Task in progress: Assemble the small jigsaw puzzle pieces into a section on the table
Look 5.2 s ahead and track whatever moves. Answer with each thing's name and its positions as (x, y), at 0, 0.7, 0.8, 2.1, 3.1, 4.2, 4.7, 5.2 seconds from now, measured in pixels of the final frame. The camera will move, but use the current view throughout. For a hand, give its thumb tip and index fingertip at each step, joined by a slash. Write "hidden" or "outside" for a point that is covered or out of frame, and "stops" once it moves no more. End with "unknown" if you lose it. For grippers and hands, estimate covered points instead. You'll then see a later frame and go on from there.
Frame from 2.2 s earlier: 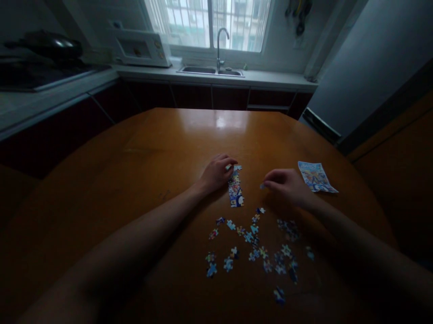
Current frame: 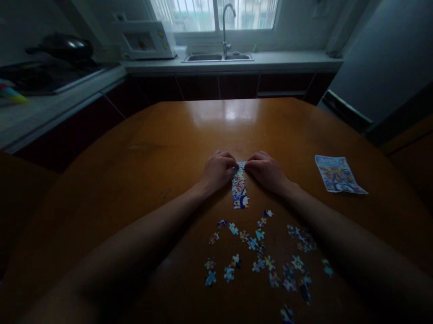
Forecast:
right hand: (247, 167)/(244, 172) (253, 166)/(248, 168) (253, 167)/(247, 170) (254, 166)/(248, 170) (252, 167)/(246, 169) (252, 167)/(246, 170) (250, 175)/(243, 178) (258, 234)/(257, 240)

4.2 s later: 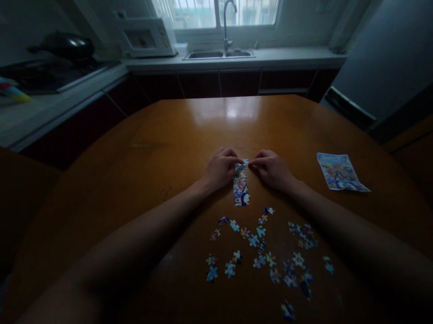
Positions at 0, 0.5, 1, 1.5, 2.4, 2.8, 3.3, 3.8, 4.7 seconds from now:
light blue puzzle piece: (254, 240) (254, 240) (254, 240) (252, 210) (250, 166) (250, 164) (248, 162) (246, 165) (245, 166)
left hand: (234, 164)/(244, 165) (237, 166)/(245, 167) (236, 166)/(246, 168) (236, 166)/(246, 167) (248, 169)/(249, 163) (247, 167)/(247, 164) (248, 167)/(247, 160) (234, 165)/(242, 168) (234, 166)/(242, 169)
right hand: (253, 165)/(247, 167) (251, 173)/(244, 175) (259, 230)/(257, 236) (259, 238)/(256, 247) (250, 164)/(253, 164) (251, 164)/(252, 162) (253, 165)/(251, 167) (251, 168)/(248, 171) (251, 167)/(247, 170)

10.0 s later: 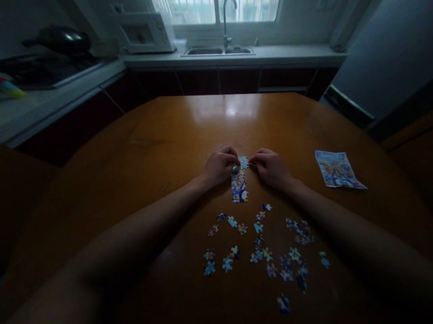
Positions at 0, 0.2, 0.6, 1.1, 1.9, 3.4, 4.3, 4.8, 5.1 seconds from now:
right hand: (255, 162)/(249, 166) (255, 162)/(249, 166) (255, 162)/(249, 166) (255, 161)/(249, 165) (254, 162)/(249, 165) (233, 183)/(229, 186) (219, 231)/(218, 231) (220, 233)/(220, 231) (219, 230)/(218, 234)

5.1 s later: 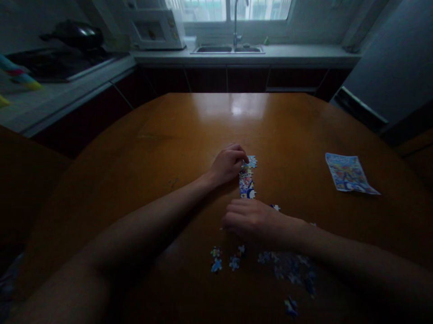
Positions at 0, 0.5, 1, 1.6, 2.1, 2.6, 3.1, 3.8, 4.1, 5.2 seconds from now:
reddish multicolored puzzle piece: (223, 228) (267, 158) (258, 161) (256, 160) (256, 163) (255, 164) (253, 168) stops
left hand: (240, 159)/(248, 165) (245, 158)/(252, 161) (256, 169)/(255, 162) (255, 164)/(255, 160) (253, 163)/(254, 160) (245, 159)/(251, 160) (241, 164)/(248, 170) stops
right hand: (228, 227)/(226, 232) (267, 154)/(269, 152) (260, 159)/(262, 161) (258, 161)/(257, 158) (257, 164)/(255, 160) (257, 163)/(255, 162) (256, 168)/(253, 169) (255, 170)/(253, 170) (258, 168)/(253, 168) (261, 167)/(255, 172)

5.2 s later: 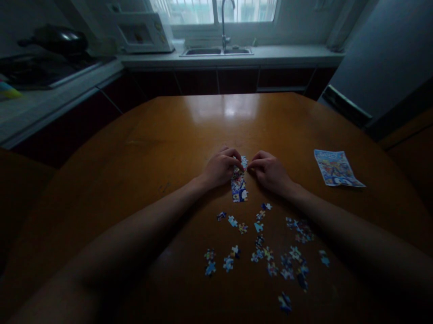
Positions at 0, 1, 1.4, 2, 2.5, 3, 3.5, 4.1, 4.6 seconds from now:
left hand: (235, 166)/(244, 172) (234, 166)/(245, 171) (236, 166)/(246, 170) (237, 165)/(245, 170) (237, 165)/(244, 170) (236, 165)/(244, 171) (236, 166)/(245, 171) (230, 160)/(241, 158) (233, 161)/(241, 158)

